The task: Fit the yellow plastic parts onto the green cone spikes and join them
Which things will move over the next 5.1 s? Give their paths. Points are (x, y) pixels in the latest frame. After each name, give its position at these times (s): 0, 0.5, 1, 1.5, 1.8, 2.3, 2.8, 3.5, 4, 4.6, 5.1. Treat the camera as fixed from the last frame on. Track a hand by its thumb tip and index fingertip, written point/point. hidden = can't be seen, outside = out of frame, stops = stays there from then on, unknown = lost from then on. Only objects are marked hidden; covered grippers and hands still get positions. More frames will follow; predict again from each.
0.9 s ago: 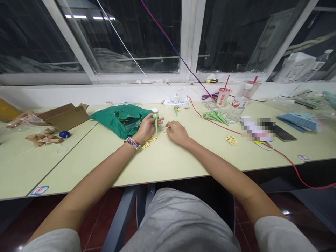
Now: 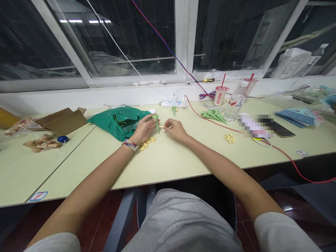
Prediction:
green cone spike: (157, 123) (162, 125) (163, 125) (164, 125) (164, 126) (165, 125) (165, 124) (160, 123) (163, 126) stops
small yellow plastic part: (163, 127) (165, 121) (165, 120) (166, 120) (166, 122) (165, 120) (166, 121) (164, 120) (166, 124) stops
small yellow plastic part: hidden hidden hidden hidden hidden hidden hidden hidden (231, 133) (198, 119) (171, 124)
left hand: (158, 120)/(156, 115) (161, 122)/(160, 116) (162, 123)/(160, 117) (163, 123)/(158, 120) (164, 125)/(159, 121) (164, 122)/(159, 120) (166, 123)/(159, 119) (164, 121)/(159, 116) (167, 126)/(162, 119) stops
right hand: (165, 127)/(165, 127) (167, 122)/(166, 121) (166, 121)/(167, 120) (166, 120)/(165, 118) (167, 121)/(166, 119) (166, 121)/(165, 118) (165, 119)/(166, 117) (204, 124)/(202, 124) (233, 133)/(232, 135) (199, 120)/(197, 120) (169, 124)/(169, 124)

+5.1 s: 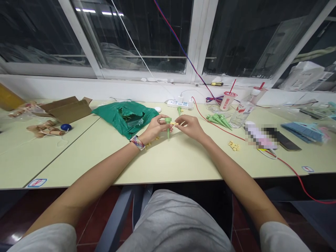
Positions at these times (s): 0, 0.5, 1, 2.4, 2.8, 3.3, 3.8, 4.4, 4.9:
right hand: (175, 124)/(175, 124) (177, 125)/(175, 125) (176, 123)/(176, 124) (175, 124)/(177, 124) (176, 122)/(177, 126) (175, 123)/(177, 130) stops

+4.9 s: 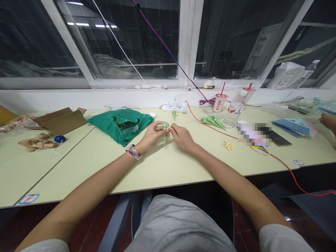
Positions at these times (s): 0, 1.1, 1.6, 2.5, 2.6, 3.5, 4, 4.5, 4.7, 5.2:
green cone spike: (165, 132) (158, 126) (173, 127) (179, 116) stops
green cone spike: hidden hidden hidden hidden hidden hidden hidden (213, 121) (198, 120) (166, 126)
small yellow plastic part: (169, 129) (163, 124) hidden hidden hidden hidden hidden hidden hidden hidden
left hand: (170, 131)/(167, 127) (166, 126)/(158, 124) (160, 124)/(156, 121) (160, 126)/(159, 126) (160, 126)/(159, 126) (161, 127)/(160, 126) (161, 127)/(161, 127) (161, 127)/(160, 127) (164, 128)/(162, 126) (167, 127)/(166, 122)
right hand: (170, 128)/(171, 134) (166, 137)/(168, 137) (177, 133)/(176, 134) (181, 121)/(180, 121) (180, 120)/(180, 121) (200, 122)/(199, 122) (221, 126)/(221, 123) (220, 123)/(218, 120) (206, 122)/(205, 120) (174, 128)/(170, 126)

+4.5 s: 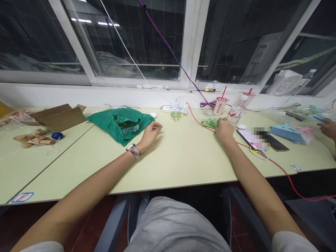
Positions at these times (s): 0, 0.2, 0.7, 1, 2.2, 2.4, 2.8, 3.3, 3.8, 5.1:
green cone spike: (213, 123) (199, 122) (167, 127) (158, 126) (157, 125) (160, 128) (160, 129) (161, 129) stops
left hand: (162, 128)/(161, 127) (165, 129)/(163, 127) (168, 128)/(167, 123) (157, 119)/(155, 117) (160, 126)/(157, 119) (163, 128)/(160, 120) (164, 131)/(160, 123) stops
right hand: (220, 126)/(219, 123) (207, 125)/(206, 122) (175, 129)/(171, 127) (157, 132)/(159, 131) (169, 130)/(166, 129) (168, 128)/(165, 128) (167, 129)/(164, 129) stops

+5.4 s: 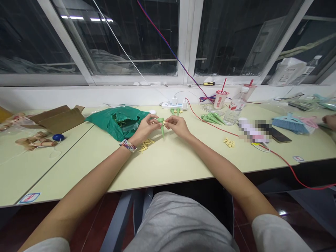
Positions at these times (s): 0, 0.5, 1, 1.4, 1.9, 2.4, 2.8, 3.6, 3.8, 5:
small yellow plastic part: hidden hidden (224, 136) (207, 127) (168, 124) (168, 127) stops
left hand: (163, 124)/(159, 119) (161, 122)/(160, 118) (163, 124)/(161, 119) (164, 124)/(162, 120) (164, 126)/(162, 121) (167, 128)/(166, 124) (167, 129)/(165, 122) (167, 127)/(165, 122) (167, 128)/(166, 122) (168, 129)/(168, 124)
right hand: (163, 124)/(165, 123) (222, 135)/(217, 135) (227, 138)/(224, 138) (207, 129)/(207, 129) (168, 125)/(167, 125) (169, 128)/(168, 129) (168, 125)/(170, 131) (168, 126)/(168, 127) (167, 126)/(169, 131) (168, 127)/(171, 132)

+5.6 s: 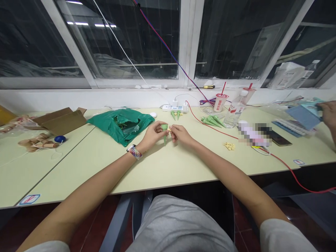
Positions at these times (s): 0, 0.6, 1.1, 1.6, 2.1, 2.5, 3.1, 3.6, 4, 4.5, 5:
green cone spike: (165, 132) (165, 130) (166, 132) (166, 132) (167, 130) (167, 131) (168, 129) (183, 125) (184, 119) stops
small yellow plastic part: (170, 130) (170, 130) (170, 127) (169, 129) (170, 127) (170, 128) (172, 127) (187, 125) hidden hidden hidden
left hand: (171, 131)/(168, 126) (172, 131)/(168, 125) (171, 132)/(169, 129) (170, 131)/(169, 128) (168, 129)/(166, 128) (168, 129)/(165, 131) (169, 127)/(169, 128) (162, 125)/(160, 125) (162, 127)/(160, 127) stops
right hand: (169, 125)/(172, 134) (169, 124)/(172, 133) (170, 127)/(172, 133) (170, 126)/(174, 134) (168, 128)/(170, 127) (168, 129)/(170, 129) (171, 129)/(172, 128) (187, 127)/(186, 126) (189, 120)/(188, 119) (188, 118)/(187, 116) (187, 118)/(186, 117)

